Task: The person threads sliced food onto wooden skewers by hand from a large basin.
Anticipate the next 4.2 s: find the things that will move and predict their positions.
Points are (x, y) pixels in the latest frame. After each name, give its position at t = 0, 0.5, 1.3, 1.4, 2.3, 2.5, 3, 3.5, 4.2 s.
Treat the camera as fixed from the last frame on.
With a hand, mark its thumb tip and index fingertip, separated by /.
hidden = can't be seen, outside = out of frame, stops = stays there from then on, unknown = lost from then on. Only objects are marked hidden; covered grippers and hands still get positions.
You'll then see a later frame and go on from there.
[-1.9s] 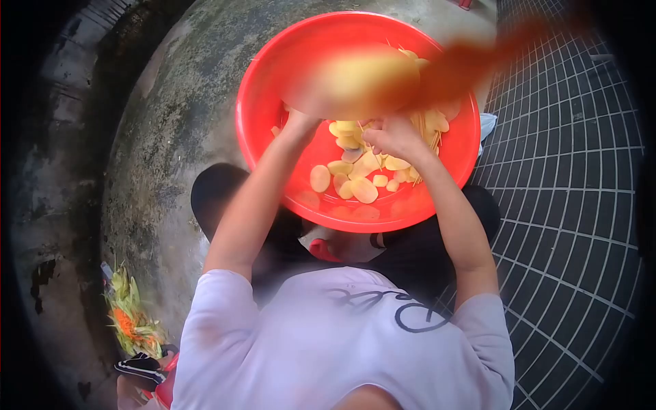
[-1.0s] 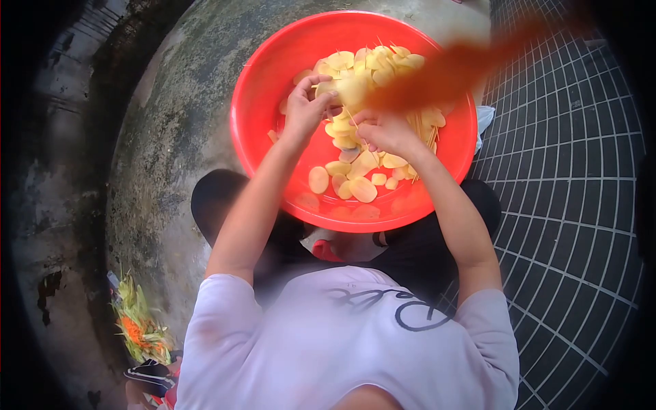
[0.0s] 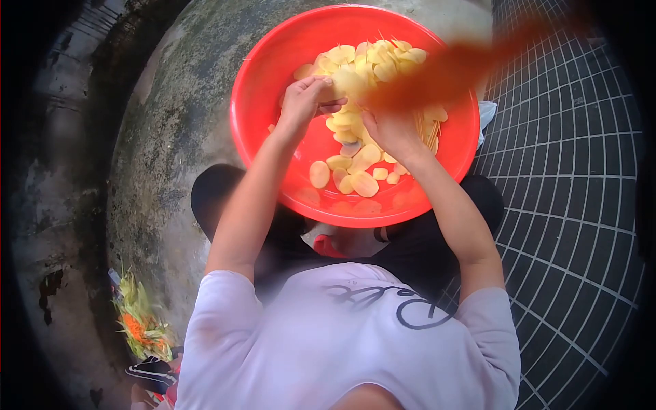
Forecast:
thin wooden skewer: (355, 100) (352, 93) (361, 76) (362, 72) (348, 79) (339, 91) (339, 84) (342, 82) (346, 83)
large oval potato slice: (351, 84) (350, 83) (363, 79) (364, 76) (353, 87) (351, 100) (351, 95) stops
small round potato slice: hidden hidden hidden hidden (295, 108) (302, 84) (317, 69) (318, 59) (327, 58)
left hand: (330, 79)/(335, 82) (329, 78)/(335, 83) (295, 89)/(292, 90) (286, 103)/(286, 104) (297, 110)/(290, 103) (301, 83)/(301, 82) (308, 68)/(314, 63) (310, 60)/(312, 55) (326, 61)/(322, 55)
right hand: (368, 110)/(363, 103) (362, 107)/(363, 106) (375, 98)/(378, 100) (378, 97)/(380, 99) (375, 102)/(375, 101) (372, 111)/(373, 111) (374, 107)/(376, 107) (372, 109)/(373, 110) (369, 110)/(371, 112)

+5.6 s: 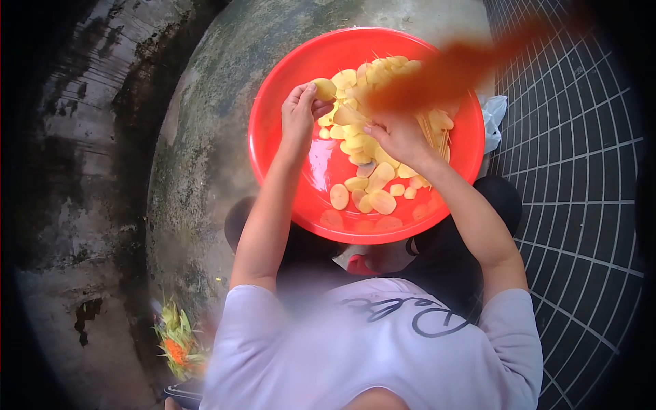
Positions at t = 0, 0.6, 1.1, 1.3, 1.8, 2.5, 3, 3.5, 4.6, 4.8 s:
small round potato slice: (323, 89) (322, 89) (323, 90) (325, 90) (327, 91) (330, 91) (334, 92) (336, 94) (338, 106) (339, 105)
left hand: (311, 85)/(320, 86) (307, 85)/(318, 83) (308, 86)/(323, 88) (310, 87)/(324, 89) (312, 87)/(325, 89) (314, 88)/(328, 90) (317, 90)/(331, 92) (322, 91)/(333, 94) (336, 92)/(342, 94) (335, 90)/(342, 92)
right hand: (369, 128)/(376, 131) (370, 122)/(374, 124) (373, 121)/(375, 123) (375, 121)/(377, 123) (377, 119)/(379, 118) (377, 117)/(380, 117) (377, 116)/(381, 115) (377, 122)/(382, 119) (364, 126)/(371, 127) (362, 119)/(367, 122)

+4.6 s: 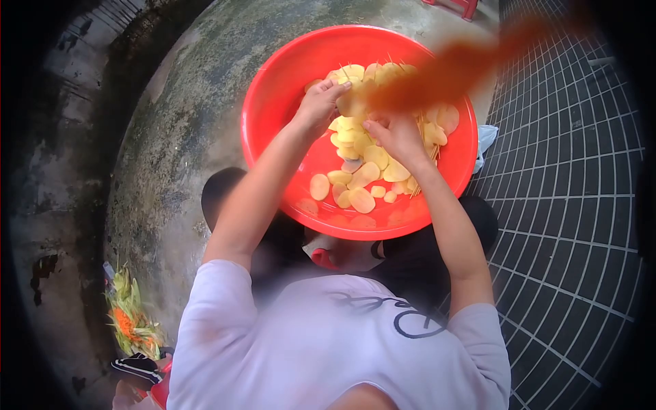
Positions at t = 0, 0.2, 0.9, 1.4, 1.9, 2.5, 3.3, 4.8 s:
large oval potato slice: (358, 106) (358, 104) (355, 108) (353, 113) (354, 121) (355, 114) (355, 108) hidden
small round potato slice: (346, 96) (347, 95) (349, 91) (354, 92) (350, 91) (350, 90) (350, 81) hidden
left hand: (348, 82)/(352, 86) (348, 80)/(354, 84) (357, 84)/(360, 90) (359, 87)/(364, 93) (349, 81)/(355, 86) (355, 82)/(359, 91) (349, 74)/(355, 81) (354, 151)/(351, 147)
right hand: (366, 122)/(371, 124) (368, 115)/(370, 119) (375, 101)/(374, 106) (366, 109)/(366, 107) (367, 111)/(369, 112) (370, 104)/(370, 103) (363, 114)/(372, 109) (417, 156)/(418, 154)

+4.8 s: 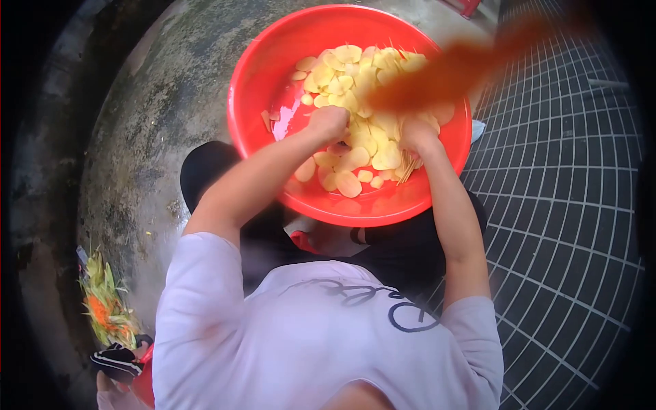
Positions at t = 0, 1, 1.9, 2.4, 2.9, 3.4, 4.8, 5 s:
thin wooden skewer: hidden hidden (383, 101) (379, 97) (377, 96) (382, 96) (367, 83) (368, 87)
large oval potato slice: hidden hidden (366, 71) (360, 64) (361, 64) (370, 73) (365, 79) (368, 86)
left hand: (344, 133)/(341, 128) (354, 140)/(351, 137) (340, 64)/(348, 62) (338, 63)/(344, 56) (348, 65)/(346, 54) (356, 71)/(357, 65) (351, 75)/(354, 77) (355, 83)/(358, 86)
right hand: (408, 144)/(409, 142) (410, 129)/(412, 129) (391, 112)/(387, 102) (390, 112)/(386, 102) (387, 111)/(385, 102) (389, 108)/(386, 101) (389, 110)/(392, 109) (387, 109)/(389, 110)

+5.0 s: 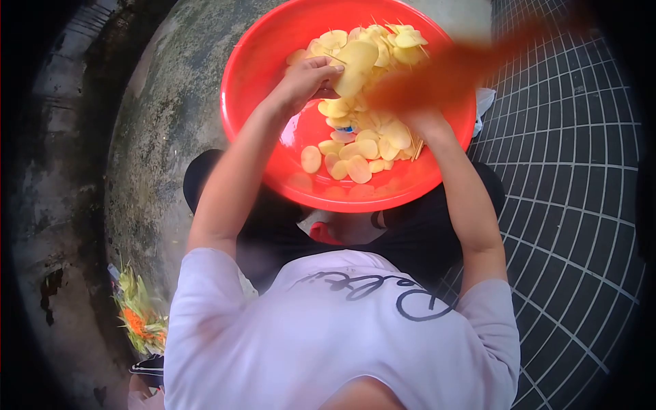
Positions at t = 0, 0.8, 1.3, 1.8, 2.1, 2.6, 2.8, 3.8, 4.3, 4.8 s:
thin wooden skewer: (354, 68) (364, 67) (410, 39) (401, 32) (406, 39) (404, 42) (404, 42) (345, 54) (345, 53) (342, 58)
large oval potato slice: (354, 67) (374, 72) (413, 40) (398, 37) (404, 40) (403, 44) (404, 45) (345, 67) (350, 63) (343, 68)
small pinkish potato slice: (342, 136) (342, 136) hidden hidden hidden (344, 134) (341, 135) (296, 26) (304, 26) (305, 29)
left hand: (339, 66)/(344, 69) (343, 105)/(338, 102) (354, 139)/(338, 134) (353, 140)/(344, 128) (350, 134)/(347, 121) (340, 131)/(342, 125) (335, 129)/(337, 124) (292, 39)/(290, 35) (303, 41)/(305, 31) (306, 41)/(307, 35)
right hand: (378, 87)/(381, 87) (394, 86)/(393, 83) (421, 57)/(422, 58) (407, 52)/(406, 54) (407, 55)/(405, 54) (421, 65)/(428, 56) (415, 67)/(422, 64) (371, 78)/(372, 73) (372, 75)/(371, 73) (368, 77)/(367, 75)

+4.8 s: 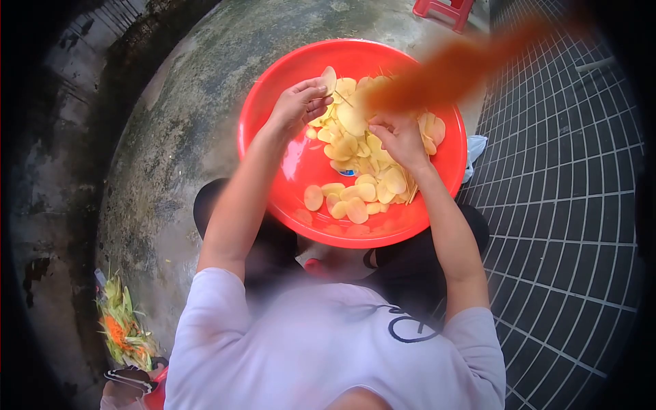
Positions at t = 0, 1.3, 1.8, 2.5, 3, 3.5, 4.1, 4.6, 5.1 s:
thin wooden skewer: (353, 108) (352, 110) (358, 117) (361, 115) (358, 116) (361, 117) (392, 95) (409, 91) (400, 89)
large oval potato slice: (353, 117) (353, 115) (353, 119) (357, 117) (356, 119) (354, 122) (393, 93) (408, 88) (399, 85)
small pinkish potato slice: (328, 80) (325, 81) (324, 86) (338, 92) (338, 96) (344, 97) (387, 75) (405, 73) (397, 71)
left hand: (324, 88)/(325, 82) (328, 89)/(327, 87) (331, 94)/(329, 93) (338, 97)/(336, 96) (348, 100)/(344, 104) (346, 101)/(345, 105) (350, 112)/(345, 114) (337, 160)/(330, 149) (348, 197)/(349, 185)
right hand: (374, 127)/(373, 125) (367, 131)/(366, 131) (377, 127)/(378, 126) (374, 123)/(376, 120) (372, 129)/(374, 127) (374, 127)/(375, 126) (407, 106)/(408, 104) (421, 106)/(424, 104) (410, 155)/(411, 150)

